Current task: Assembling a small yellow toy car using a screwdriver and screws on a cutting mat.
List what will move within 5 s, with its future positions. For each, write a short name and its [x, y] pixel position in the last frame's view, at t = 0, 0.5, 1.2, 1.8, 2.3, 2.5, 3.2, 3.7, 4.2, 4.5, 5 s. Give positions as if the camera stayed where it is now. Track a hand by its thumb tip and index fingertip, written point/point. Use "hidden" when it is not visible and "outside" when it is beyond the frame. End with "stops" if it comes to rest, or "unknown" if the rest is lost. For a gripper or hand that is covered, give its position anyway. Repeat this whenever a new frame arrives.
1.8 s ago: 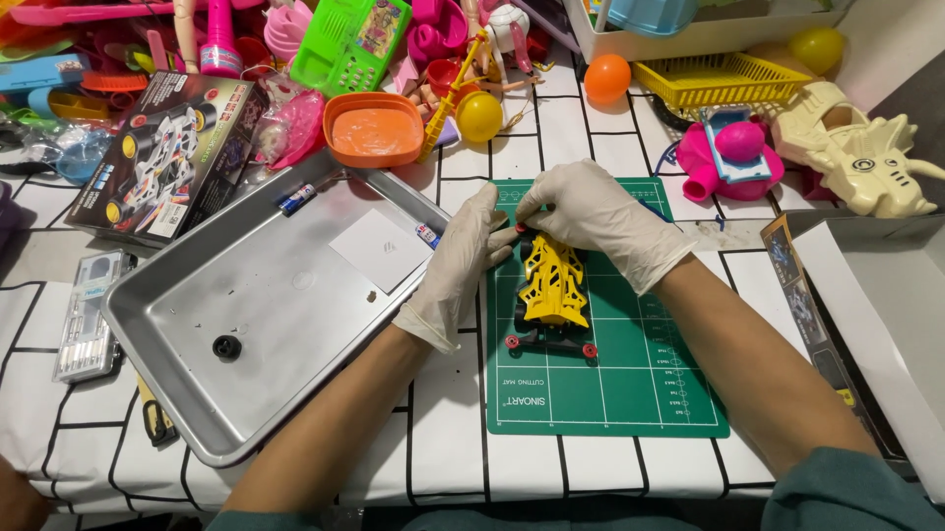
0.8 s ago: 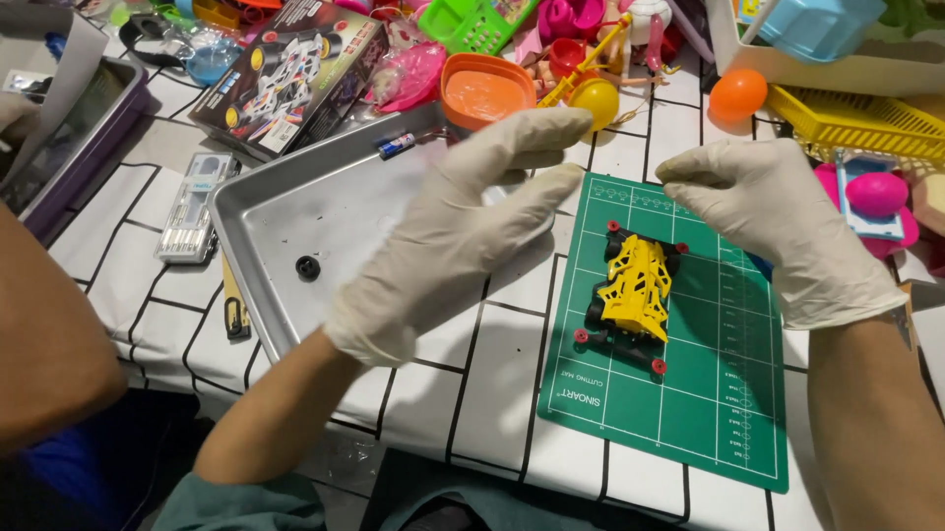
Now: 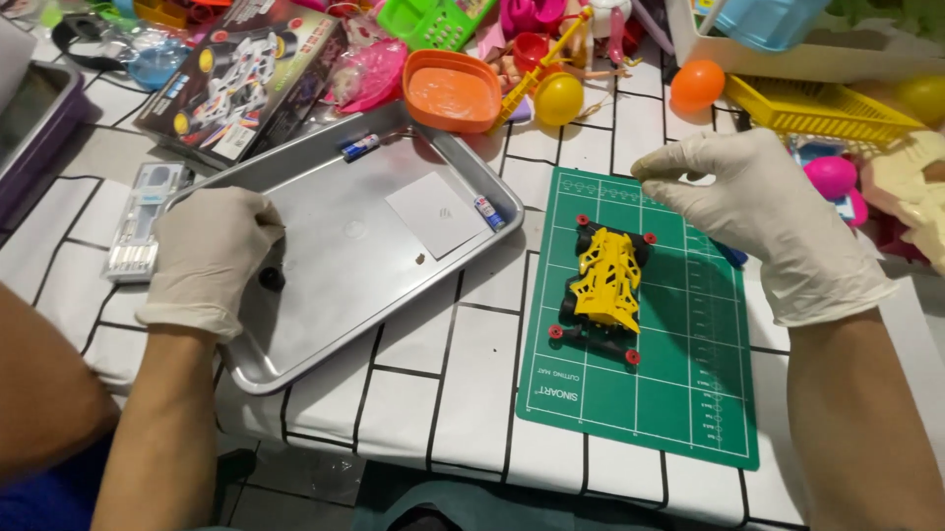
blue-handled screwdriver: [725, 251] [715, 231] [708, 211] [755, 228] [729, 234] [723, 235] [723, 236] [725, 239] [722, 238] [720, 239] [705, 243]
left hand: [261, 233]/[278, 229] [276, 230]/[286, 227] [602, 244]/[605, 242] [624, 224]/[618, 189] [629, 226]/[629, 204] [630, 227]/[631, 204] [631, 231]/[633, 207] [634, 233]/[640, 210] stops
right hand: [645, 191]/[638, 169] [713, 234]/[705, 203] [700, 233]/[674, 194] [690, 230]/[676, 219] [674, 240]/[661, 227] [673, 240]/[658, 228] [669, 240]/[658, 234] [670, 240]/[661, 233] [667, 244]/[660, 236] [666, 245]/[659, 237] [646, 248]/[662, 227]

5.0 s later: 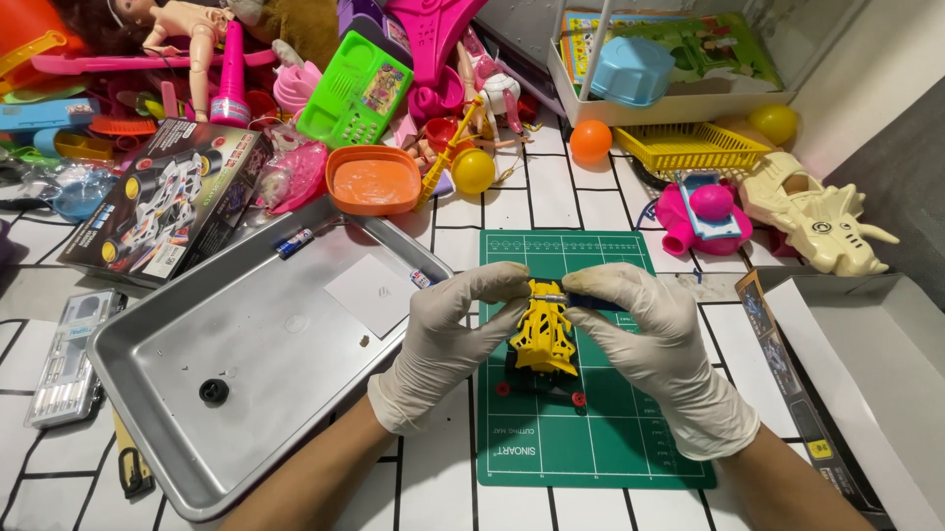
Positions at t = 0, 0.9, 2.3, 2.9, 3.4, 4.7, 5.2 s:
blue-handled screwdriver: [585, 301] [582, 283] [627, 242] [612, 248] [603, 252] [596, 254] [595, 255]
tiny metal screw: [527, 298] [517, 294] [562, 265] [586, 275] [578, 279] stops
left hand: [538, 296]/[535, 279] [519, 288]/[522, 260] [514, 297]/[515, 246] [561, 349]/[556, 316] stops
right hand: [555, 304]/[563, 284] [583, 291]/[596, 246] [630, 243]/[655, 195] [609, 249]/[629, 215] [601, 252]/[617, 221] [591, 255]/[601, 223] [602, 247]/[601, 222]

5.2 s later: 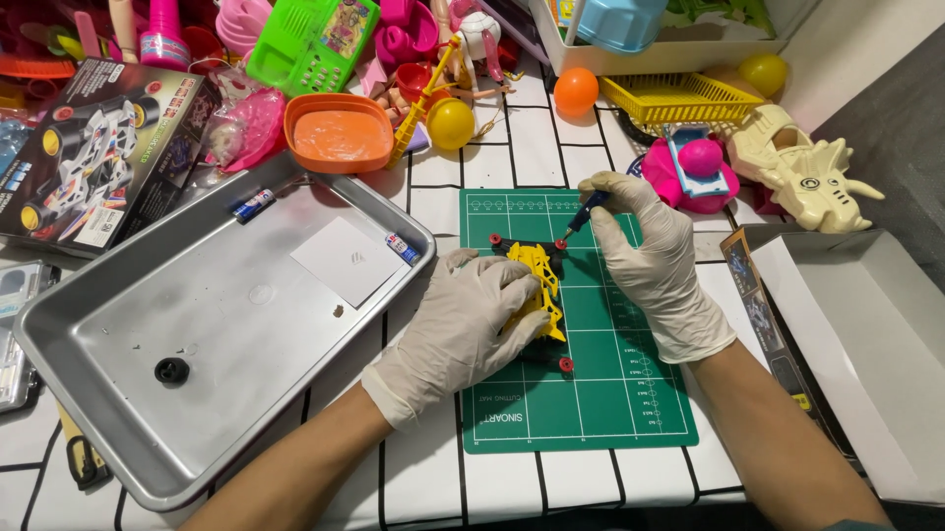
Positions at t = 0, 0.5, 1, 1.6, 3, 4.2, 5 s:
right hand: [591, 205]/[591, 178] [583, 208]/[588, 170] [576, 211]/[590, 171] [583, 204]/[582, 174] [560, 214]/[563, 176] [573, 210]/[577, 175] [568, 218]/[569, 181]

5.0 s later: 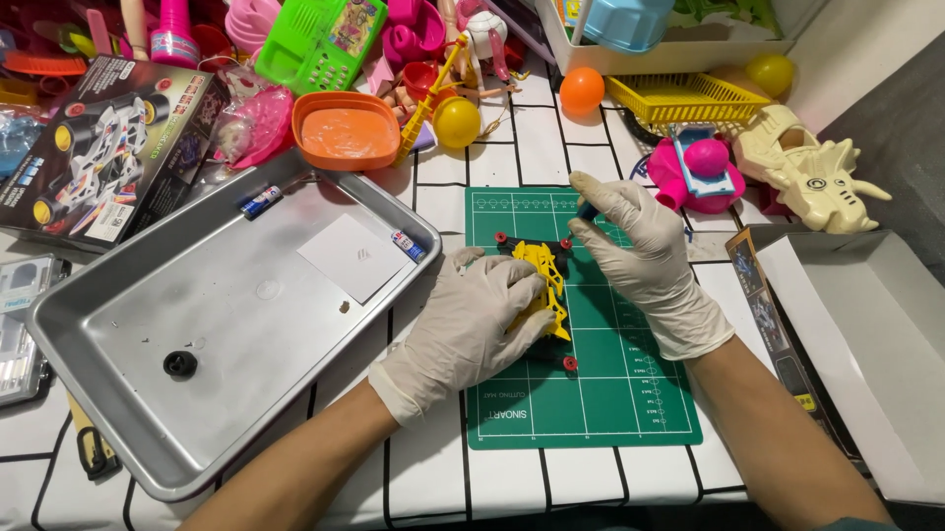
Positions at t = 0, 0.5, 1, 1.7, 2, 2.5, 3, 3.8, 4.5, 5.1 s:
blue-handled screwdriver: [583, 215] [583, 212] [621, 205] [610, 211] [611, 210] [599, 217] [575, 242] [569, 248] [568, 250] [574, 240]
left hand: [546, 321]/[544, 287] [548, 318]/[543, 287] [385, 267]/[396, 249] [184, 346]/[193, 343] [207, 316]/[204, 312] [508, 253]/[510, 241] [512, 271]/[517, 267] [509, 264]/[517, 264] [513, 263]/[516, 261] [499, 254]/[513, 241]
right hand: [575, 216]/[576, 180] [576, 217]/[575, 170] [620, 198]/[645, 149] [609, 205]/[627, 161] [611, 205]/[632, 156] [608, 213]/[619, 167] [575, 243]/[586, 193] [570, 257]/[584, 210] [561, 259]/[584, 213] [579, 246]/[601, 198]

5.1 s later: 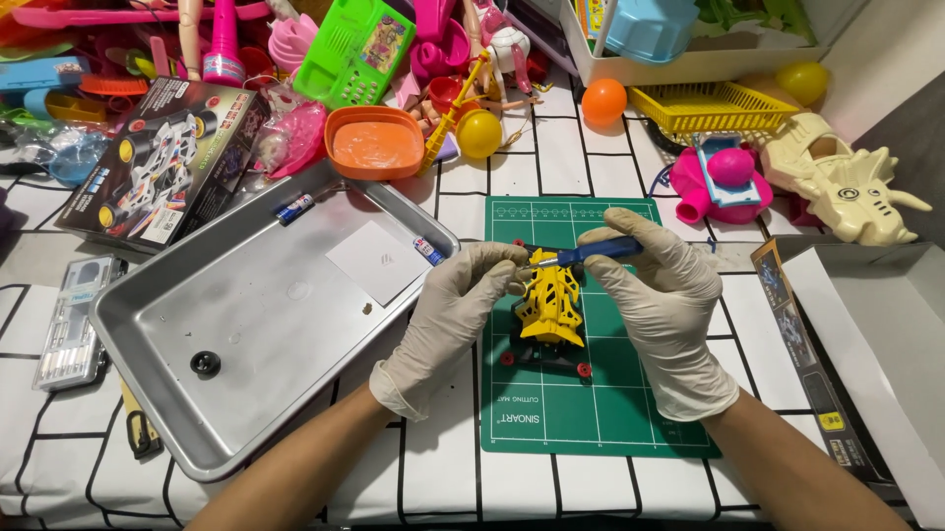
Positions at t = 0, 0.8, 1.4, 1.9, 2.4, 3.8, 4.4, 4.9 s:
blue-handled screwdriver: [585, 254] [586, 258] [597, 248] [528, 198] [526, 206] [522, 208] [522, 210] [515, 214]
tiny metal screw: [524, 267] [530, 269] [538, 266] [507, 234] [511, 241] [511, 244] stops
left hand: [510, 266]/[525, 253] [518, 275]/[525, 266] [512, 267]/[510, 237] [535, 293]/[484, 225] [548, 295]/[493, 221] [551, 296]/[502, 226] stops
right hand: [590, 260]/[611, 213] [586, 270]/[609, 222] [599, 256]/[633, 200] [524, 202]/[541, 159] [516, 208]/[526, 173] [510, 214]/[514, 179] [508, 215]/[514, 179] [518, 202]/[499, 171]

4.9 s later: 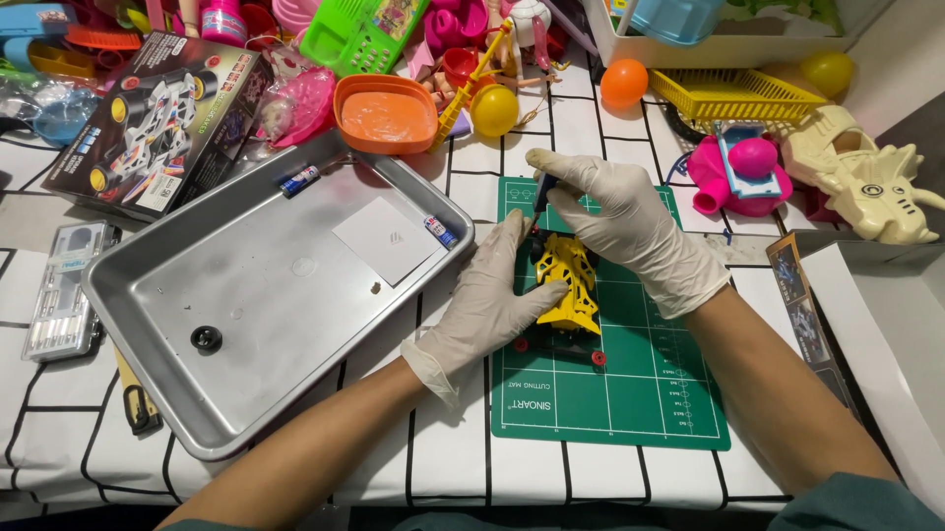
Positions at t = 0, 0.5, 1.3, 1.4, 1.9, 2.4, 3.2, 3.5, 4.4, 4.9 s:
right hand: [545, 184]/[529, 151] [543, 194]/[541, 158] [534, 193]/[522, 166] [535, 190]/[520, 168] [531, 200]/[519, 175] [530, 206]/[519, 165] [529, 201]/[513, 173] [528, 205]/[511, 171] [527, 213]/[506, 169] [537, 231]/[515, 156]

